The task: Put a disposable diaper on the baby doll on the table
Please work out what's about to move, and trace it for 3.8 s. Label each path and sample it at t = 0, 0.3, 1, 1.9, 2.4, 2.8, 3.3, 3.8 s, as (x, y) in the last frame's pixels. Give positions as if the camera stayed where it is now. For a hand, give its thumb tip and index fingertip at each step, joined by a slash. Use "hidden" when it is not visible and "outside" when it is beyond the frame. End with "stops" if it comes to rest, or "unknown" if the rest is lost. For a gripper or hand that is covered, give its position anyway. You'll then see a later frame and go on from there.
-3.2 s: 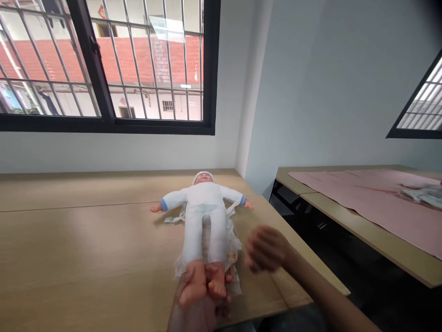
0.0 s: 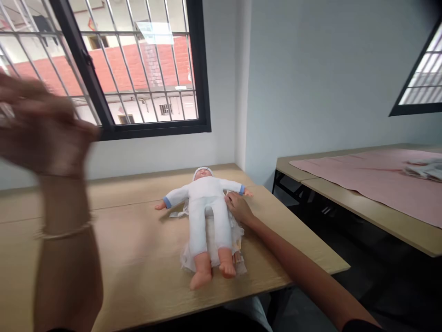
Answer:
baby doll in white outfit: (207, 203) (206, 205) (202, 200) (195, 194) (198, 203) (200, 204) (201, 203) (203, 202)
right hand: (226, 197)/(227, 203) (225, 205)/(224, 199) (229, 196)/(227, 197) (218, 227)/(215, 216) (213, 219)/(210, 208) (226, 212)/(230, 209) (223, 210)/(227, 205) (225, 208)/(227, 202)

